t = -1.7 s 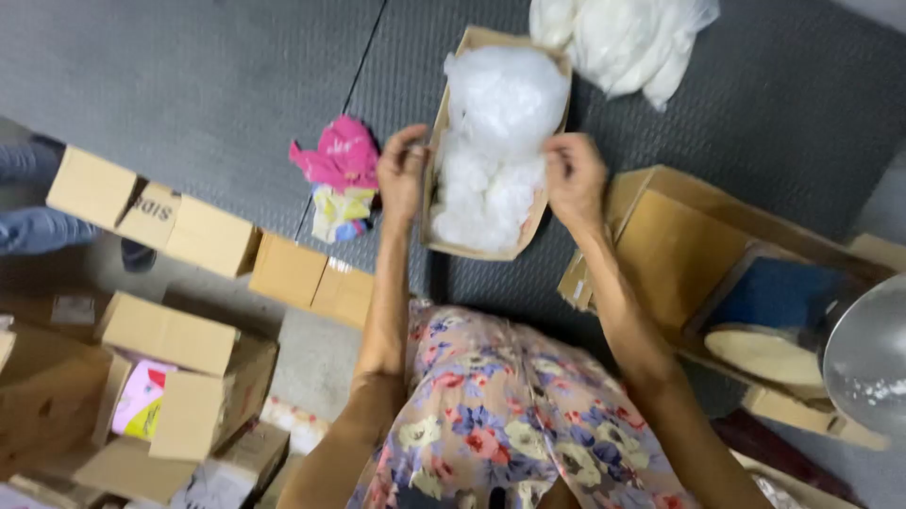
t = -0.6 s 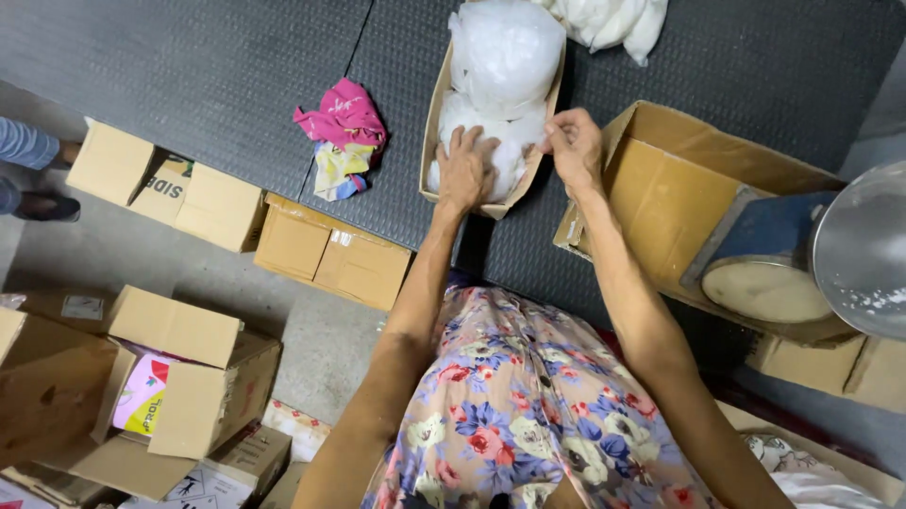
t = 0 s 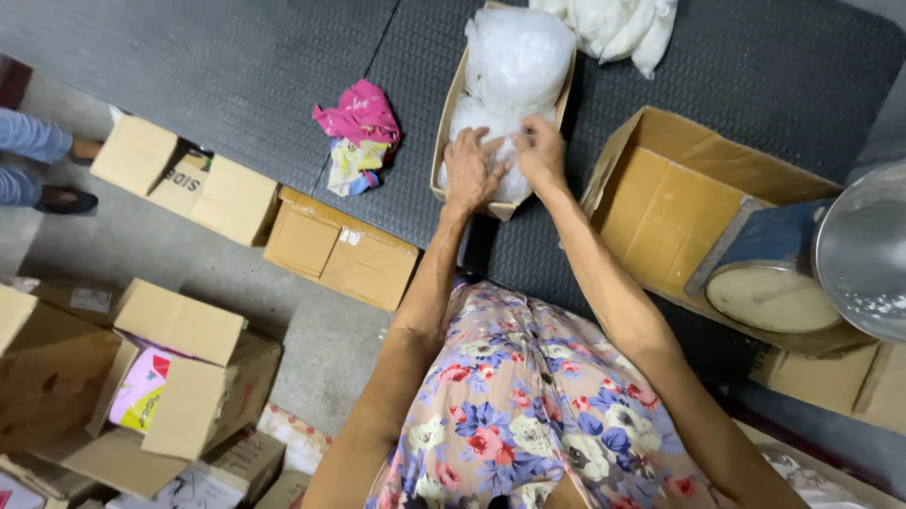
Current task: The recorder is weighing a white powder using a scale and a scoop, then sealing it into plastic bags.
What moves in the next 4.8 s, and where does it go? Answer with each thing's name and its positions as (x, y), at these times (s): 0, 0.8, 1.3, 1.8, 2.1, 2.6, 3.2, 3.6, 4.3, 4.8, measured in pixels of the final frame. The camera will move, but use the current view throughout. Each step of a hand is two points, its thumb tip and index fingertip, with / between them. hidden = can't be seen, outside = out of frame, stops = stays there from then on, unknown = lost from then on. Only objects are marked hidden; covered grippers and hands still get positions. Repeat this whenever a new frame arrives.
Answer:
small clear plastic bag: hidden (613, 174) (695, 281) outside outside outside outside outside outside outside
left hand: (506, 166)/(500, 142) (573, 153)/(593, 116) (651, 170)/(659, 165) outside outside outside outside outside outside outside
right hand: (512, 135)/(518, 129) (680, 139)/(667, 124) (736, 330)/(736, 324) outside outside outside outside outside outside outside

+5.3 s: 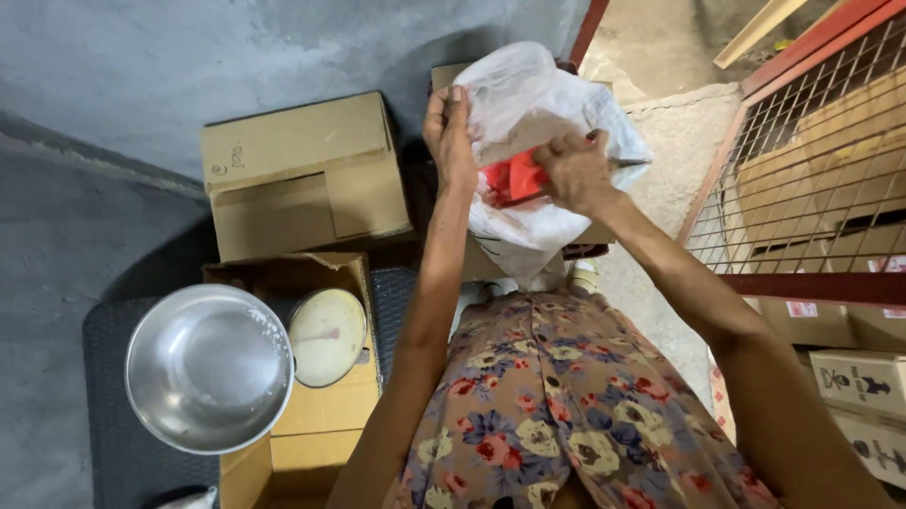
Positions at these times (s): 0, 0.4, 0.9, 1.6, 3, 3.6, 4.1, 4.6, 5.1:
small clear plastic bag: (507, 88) (511, 92) (508, 79) (508, 71) (497, 69) (549, 102) (572, 103) (577, 104) (570, 125)
red plastic scoop: (521, 175) (592, 138) (589, 132) (562, 133) (535, 153) (643, 150) (606, 163) stops
left hand: (455, 91)/(463, 99) (464, 85)/(473, 88) (464, 65)/(471, 69) (458, 68)/(463, 68) (455, 64)/(461, 66) (526, 66)/(524, 60) (582, 117)/(590, 107) (568, 131)/(564, 109) (577, 162)/(570, 142)
right hand: (546, 184)/(540, 154) (610, 132)/(621, 143) (605, 132)/(602, 132) (566, 115)/(573, 120) (558, 160)/(562, 151) (668, 176)/(677, 172) (617, 175)/(623, 176) (621, 181)/(630, 185) (616, 171)/(628, 170)

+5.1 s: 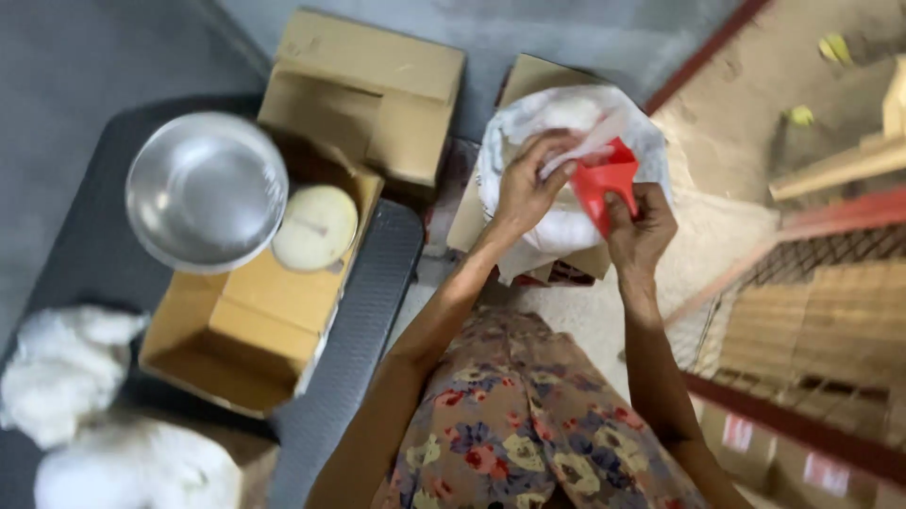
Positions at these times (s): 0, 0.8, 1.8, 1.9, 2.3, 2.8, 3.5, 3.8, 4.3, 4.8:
small clear plastic bag: (583, 127) (324, 116) (235, 191) (238, 188) (238, 199) (264, 172) (248, 161) (259, 150) (199, 172) (199, 172)
red plastic scoop: (604, 177) (370, 137) (153, 195) (152, 202) (159, 223) (160, 177) (186, 168) (353, 114) (618, 172) (569, 176)
left hand: (576, 165)/(577, 144) (293, 168)/(280, 157) (155, 218)/(154, 214) (154, 216)/(152, 213) (147, 222)/(142, 216) (180, 198)/(176, 192) (173, 187)/(159, 173) (201, 175)/(153, 159) (478, 159)/(454, 130) (485, 177)/(454, 154)
right hand: (611, 196)/(621, 199) (395, 137)/(401, 132) (142, 185)/(162, 185) (155, 187)/(153, 193) (151, 194)/(149, 210) (167, 156)/(146, 162) (213, 148)/(183, 142) (407, 127)/(413, 117) (642, 180)/(658, 163) (584, 162)/(579, 161)

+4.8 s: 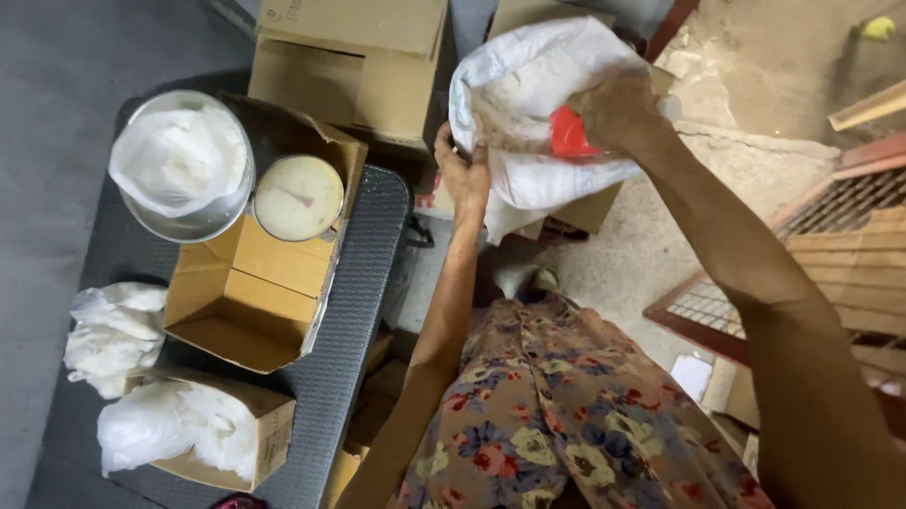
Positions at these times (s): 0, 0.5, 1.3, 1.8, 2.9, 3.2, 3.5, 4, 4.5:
small clear plastic bag: (176, 158) (176, 158) (176, 158) (176, 158) (176, 158) (176, 158) (176, 158) (163, 174) (163, 166)
red plastic scoop: (575, 133) (554, 143) (541, 136) (551, 131) (571, 103) (504, 89) (362, 105) (167, 166) (116, 172)
left hand: (483, 143)/(448, 121) (478, 123)/(457, 109) (485, 123)/(467, 108) (483, 122)/(466, 108) (468, 106)/(446, 86) (447, 137)/(429, 118) (252, 191)/(235, 176) (124, 175)/(138, 177) (115, 166)/(122, 151)
right hand: (591, 115)/(585, 115) (569, 148)/(566, 131) (561, 144)/(565, 125) (578, 144)/(588, 133) (598, 117)/(616, 116) (537, 95)/(552, 81) (408, 107)/(413, 87) (184, 151)/(160, 130) (122, 161)/(95, 155)

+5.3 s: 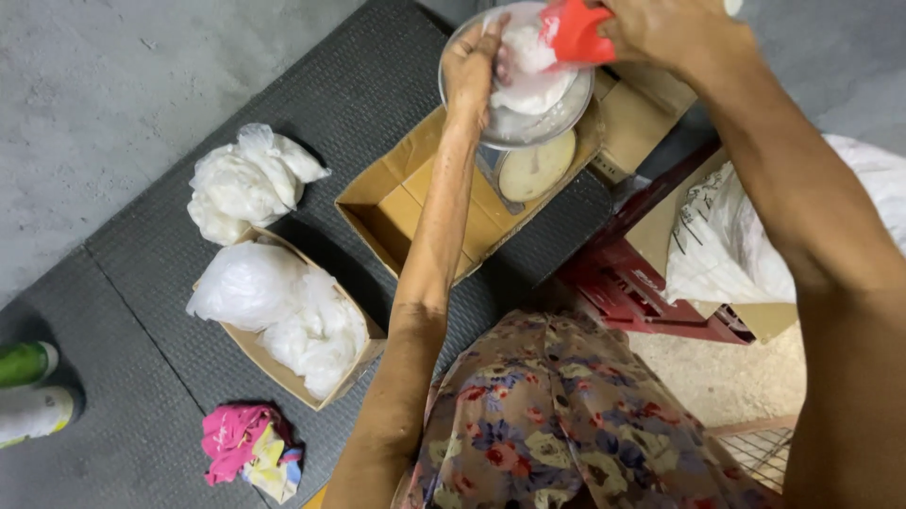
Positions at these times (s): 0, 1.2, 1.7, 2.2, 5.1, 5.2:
small clear plastic bag: (529, 68) (524, 67) hidden hidden (598, 70) (597, 70)
red plastic scoop: hidden outside outside (899, 207) outside outside
left hand: (495, 29)/(504, 16) (744, 157)/(754, 148) (837, 188)/(818, 184) (845, 197)/(848, 189) outside outside

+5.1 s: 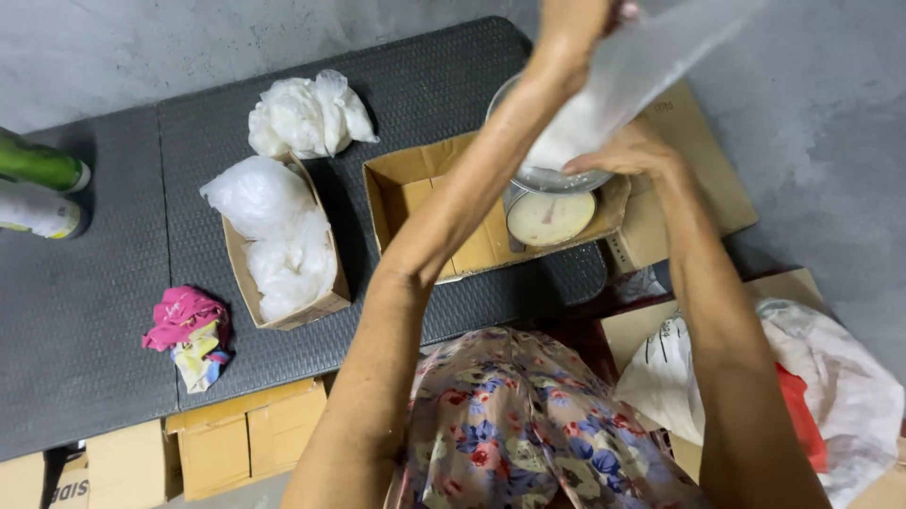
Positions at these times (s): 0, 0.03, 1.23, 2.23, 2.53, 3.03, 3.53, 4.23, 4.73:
small clear plastic bag: (602, 102) (601, 102) (604, 154) (580, 154) (578, 141) (583, 167) (566, 152) (611, 190) (568, 161)
left hand: outside outside (594, 161)/(601, 156) (573, 193)/(577, 112) (562, 164)/(565, 122) (617, 172)/(617, 139) (580, 142)/(581, 128) (626, 139)/(631, 139) (550, 130)/(556, 127)
right hand: (567, 176)/(601, 113) (560, 177)/(601, 108) (716, 29)/(705, 51) (615, 140)/(602, 150) (607, 113)/(598, 115) (612, 118)/(610, 113) (670, 149)/(662, 149) (655, 89)/(634, 96) (604, 114)/(599, 103)

